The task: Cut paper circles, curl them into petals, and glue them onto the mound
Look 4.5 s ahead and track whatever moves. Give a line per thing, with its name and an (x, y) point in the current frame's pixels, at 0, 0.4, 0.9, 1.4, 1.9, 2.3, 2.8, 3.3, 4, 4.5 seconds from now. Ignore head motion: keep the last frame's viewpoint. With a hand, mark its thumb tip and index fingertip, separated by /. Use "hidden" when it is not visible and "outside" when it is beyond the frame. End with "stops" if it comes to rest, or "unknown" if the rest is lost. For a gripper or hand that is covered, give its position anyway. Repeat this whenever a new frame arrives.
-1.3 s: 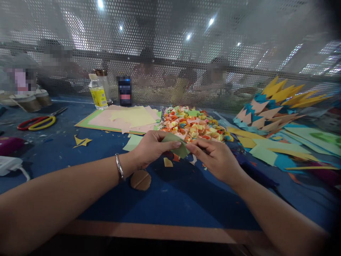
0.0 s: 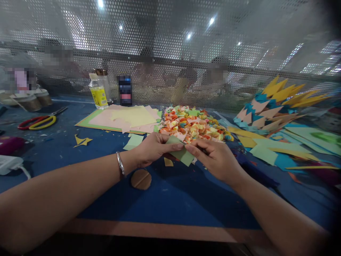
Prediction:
light green paper piece: (180, 151) (182, 153) (183, 154) (184, 155) (185, 157) (186, 159) (189, 165) (186, 160) (188, 160) (190, 163)
left hand: (186, 147)/(186, 150) (187, 149)/(186, 152) (188, 149)/(185, 154) (188, 150)/(186, 156) (188, 153)/(182, 159) (187, 153)/(183, 160) (190, 158)/(185, 164) (189, 152)/(183, 161) (186, 146)/(184, 160) (188, 148)/(184, 163)

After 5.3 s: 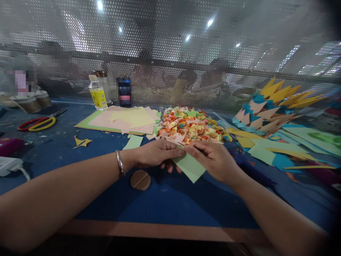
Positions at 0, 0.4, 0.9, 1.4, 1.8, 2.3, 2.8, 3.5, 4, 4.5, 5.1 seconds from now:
light green paper piece: (189, 166) (147, 153) (140, 147) stops
dark red-handled scissors: hidden (203, 153) (200, 152) (200, 151) (193, 156) hidden hidden (192, 162) stops
thin light green paper strip: hidden hidden hidden hidden hidden (178, 132) (180, 144) (180, 143) (182, 145) (181, 146) (181, 149)
left hand: (187, 151)/(182, 166) (154, 142)/(147, 145) (173, 157)/(173, 155) (166, 149)/(166, 150) (172, 137)/(172, 133) (177, 139)/(173, 135) (182, 146)/(177, 142) (177, 140)/(175, 136) (183, 143)/(181, 145) (182, 146)/(178, 141) (181, 153)/(179, 154)
right hand: (186, 149)/(189, 160) (189, 144)/(194, 156) (188, 144)/(196, 154) (186, 146)/(194, 154) (185, 155)/(192, 160) (185, 153)/(181, 146) (183, 157)/(175, 155) (187, 150)/(187, 150) (186, 154)/(184, 155) (183, 157)/(180, 157) (187, 150)/(185, 149)

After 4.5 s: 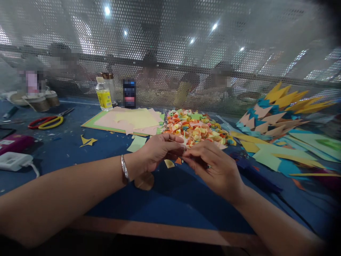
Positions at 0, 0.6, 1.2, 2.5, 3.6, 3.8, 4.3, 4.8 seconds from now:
left hand: (186, 147)/(182, 143) (185, 154)/(183, 156) (187, 157)/(186, 160) (190, 160)/(185, 162) (191, 158)/(185, 162) (193, 157)/(185, 163) (194, 158)/(185, 165) (192, 159)/(187, 161)
right hand: (188, 158)/(185, 159) (191, 151)/(189, 151) (189, 152)/(191, 151) (195, 147)/(195, 146) (190, 151)/(191, 158) stops

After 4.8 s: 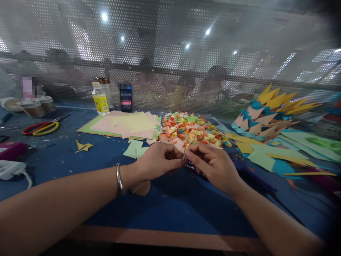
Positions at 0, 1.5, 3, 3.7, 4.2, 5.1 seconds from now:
dark red-handled scissors: (193, 169) (193, 169) (201, 163) (200, 162) (200, 162) (194, 170)
thin light green paper strip: (185, 156) (180, 152) (172, 139) (176, 143) (176, 144) (175, 146)
left hand: (187, 162)/(182, 164) (183, 149)/(176, 148) (171, 138)/(164, 137) (176, 142)/(167, 141) (176, 143)/(168, 142) (175, 146)/(169, 139)
right hand: (185, 154)/(187, 161) (183, 158)/(182, 157) (196, 154)/(201, 163) (194, 154)/(200, 162) (194, 154)/(200, 162) (190, 167)/(200, 175)

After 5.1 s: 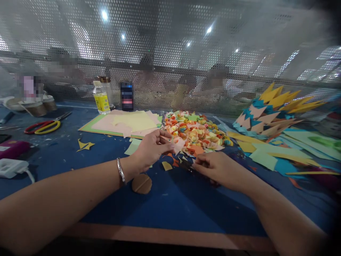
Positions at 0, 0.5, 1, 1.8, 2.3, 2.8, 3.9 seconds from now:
thin light green paper strip: (176, 145) (179, 148) (185, 156) (189, 158) (184, 149) (178, 141) (176, 143)
thin metal curling needle: hidden hidden hidden hidden hidden (216, 164) (210, 160)
left hand: (177, 145)/(171, 138) (181, 154)/(178, 145) (187, 164)/(186, 152) (190, 165)/(189, 153) (187, 154)/(183, 146) (181, 143)/(177, 141) (179, 142)/(174, 141)
right hand: (192, 166)/(202, 174) (192, 158)/(195, 162) (188, 156)/(188, 160) (191, 156)/(192, 164) (194, 152)/(194, 157) (221, 152)/(219, 153) (216, 162)/(220, 166)

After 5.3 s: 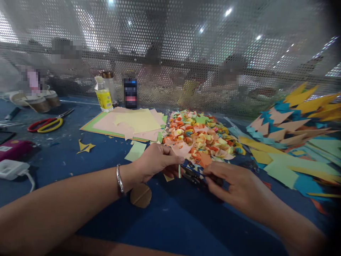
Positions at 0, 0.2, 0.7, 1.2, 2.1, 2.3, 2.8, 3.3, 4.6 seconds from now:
thin light green paper strip: (180, 171) (182, 173) (182, 179) (185, 175) (183, 173) (183, 172) (183, 166) (181, 167) (178, 165)
thin metal curling needle: (200, 173) (201, 174) (198, 178) (195, 176) (193, 177) (193, 178) (193, 175) (190, 176) (192, 173)
left hand: (191, 160)/(180, 167) (193, 165)/(183, 169) (188, 176)/(188, 172) (187, 176)/(187, 168) (184, 175)/(184, 152) (183, 173)/(184, 152) (185, 168)/(184, 148) (182, 169)/(181, 144) (180, 166)/(177, 146)
right hand: (207, 178)/(204, 180) (208, 180)/(205, 182) (208, 184)/(206, 184) (205, 184)/(202, 183) (203, 183)/(202, 183) (203, 183)/(202, 183) (203, 181)/(203, 186) (200, 182)/(200, 183) (203, 179)/(203, 182)

